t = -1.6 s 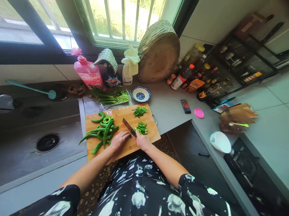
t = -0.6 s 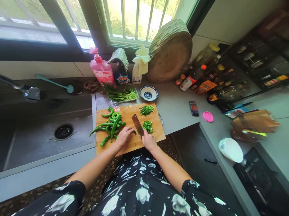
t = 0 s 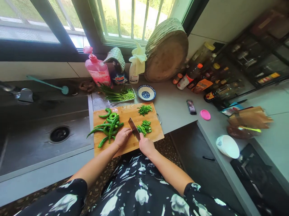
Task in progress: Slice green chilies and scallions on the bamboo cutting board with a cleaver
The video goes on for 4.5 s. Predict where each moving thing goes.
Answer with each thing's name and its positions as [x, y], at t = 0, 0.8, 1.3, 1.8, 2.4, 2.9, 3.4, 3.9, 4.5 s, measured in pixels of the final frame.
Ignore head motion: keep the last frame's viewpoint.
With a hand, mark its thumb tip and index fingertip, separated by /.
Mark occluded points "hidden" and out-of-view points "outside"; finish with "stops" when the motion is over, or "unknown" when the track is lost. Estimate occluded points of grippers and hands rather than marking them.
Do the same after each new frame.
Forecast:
cleaver: [134, 128] [134, 123] [135, 125] [136, 129] [133, 123] [140, 125] [137, 125] stops
right hand: [142, 142]/[141, 134] [140, 136]/[141, 128] [142, 137]/[142, 130] [143, 141]/[143, 134] [139, 136]/[139, 129] [146, 137]/[147, 131] [141, 138]/[143, 131] stops

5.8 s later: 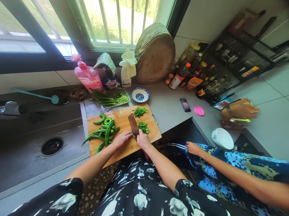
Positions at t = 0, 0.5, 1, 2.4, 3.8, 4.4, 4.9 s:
cleaver: [134, 124] [130, 131] [135, 127] [133, 128] [133, 131] [131, 128] [128, 127]
left hand: [131, 136]/[134, 135] [104, 123]/[103, 123] [102, 126]/[102, 121] [132, 139]/[135, 137] stops
right hand: [139, 135]/[140, 129] [137, 142]/[137, 135] [141, 137]/[142, 130] [141, 138]/[140, 132] [142, 141]/[140, 134] [140, 138]/[138, 131] [137, 138]/[136, 131]

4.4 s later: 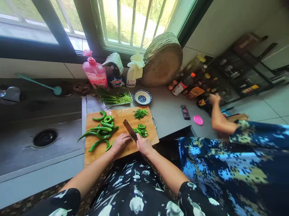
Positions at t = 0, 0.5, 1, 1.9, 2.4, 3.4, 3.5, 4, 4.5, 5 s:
cleaver: [130, 130] [127, 128] [133, 127] [130, 127] [133, 131] [133, 129] [132, 129] [135, 130] stops
long green chili: [120, 140] [120, 140] [124, 138] [124, 137] [124, 137] [119, 140] [122, 137] [130, 135] [123, 138] [133, 136]
curved green chili: [99, 142] [99, 142] [99, 142] [99, 142] [99, 142] [93, 141] [99, 143] [99, 143] [103, 150] [101, 144]
left hand: [128, 139]/[131, 139] [128, 140]/[131, 139] [133, 138]/[135, 137] [130, 138]/[134, 136] [130, 138]/[133, 137] [106, 142]/[105, 139] [118, 141]/[119, 137] [128, 137]/[129, 132] [105, 145]/[110, 141] [129, 137]/[133, 135]
right hand: [138, 141]/[137, 133] [135, 140]/[134, 133] [141, 138]/[141, 131] [138, 139]/[137, 131] [141, 143]/[139, 135] [140, 139]/[139, 132] [139, 140]/[138, 133] [143, 139]/[142, 132] stops

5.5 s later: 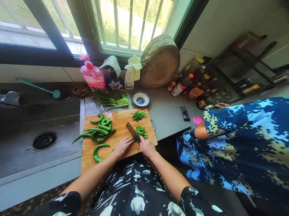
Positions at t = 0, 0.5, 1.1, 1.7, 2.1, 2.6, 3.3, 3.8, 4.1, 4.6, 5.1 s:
left hand: [131, 144]/[135, 142] [129, 144]/[133, 142] [128, 145]/[133, 142] [129, 142]/[133, 141] [128, 142]/[132, 140] [127, 143]/[132, 141] [127, 143]/[131, 142] [126, 141]/[130, 140] stops
right hand: [141, 143]/[140, 136] [141, 147]/[140, 140] [142, 147]/[140, 141] [139, 144]/[139, 136] [140, 148]/[139, 140] [138, 144]/[137, 137] [138, 144]/[138, 136] [136, 147]/[137, 139] [133, 146]/[135, 138] [134, 147]/[135, 140] [134, 144]/[136, 136]

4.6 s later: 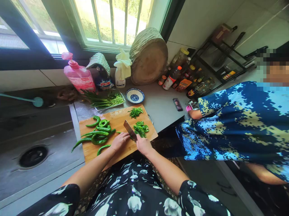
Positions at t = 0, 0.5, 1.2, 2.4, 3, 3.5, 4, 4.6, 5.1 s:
cleaver: [130, 130] [129, 127] [127, 126] [129, 127] [130, 124] [129, 128] [131, 126] [129, 126] [128, 128]
right hand: [137, 142]/[137, 135] [137, 138]/[137, 131] [135, 138]/[134, 131] [137, 138]/[137, 132] [137, 135]/[137, 128] [136, 139]/[135, 133] [137, 137]/[137, 131] [136, 138]/[136, 132] [136, 140]/[135, 133]

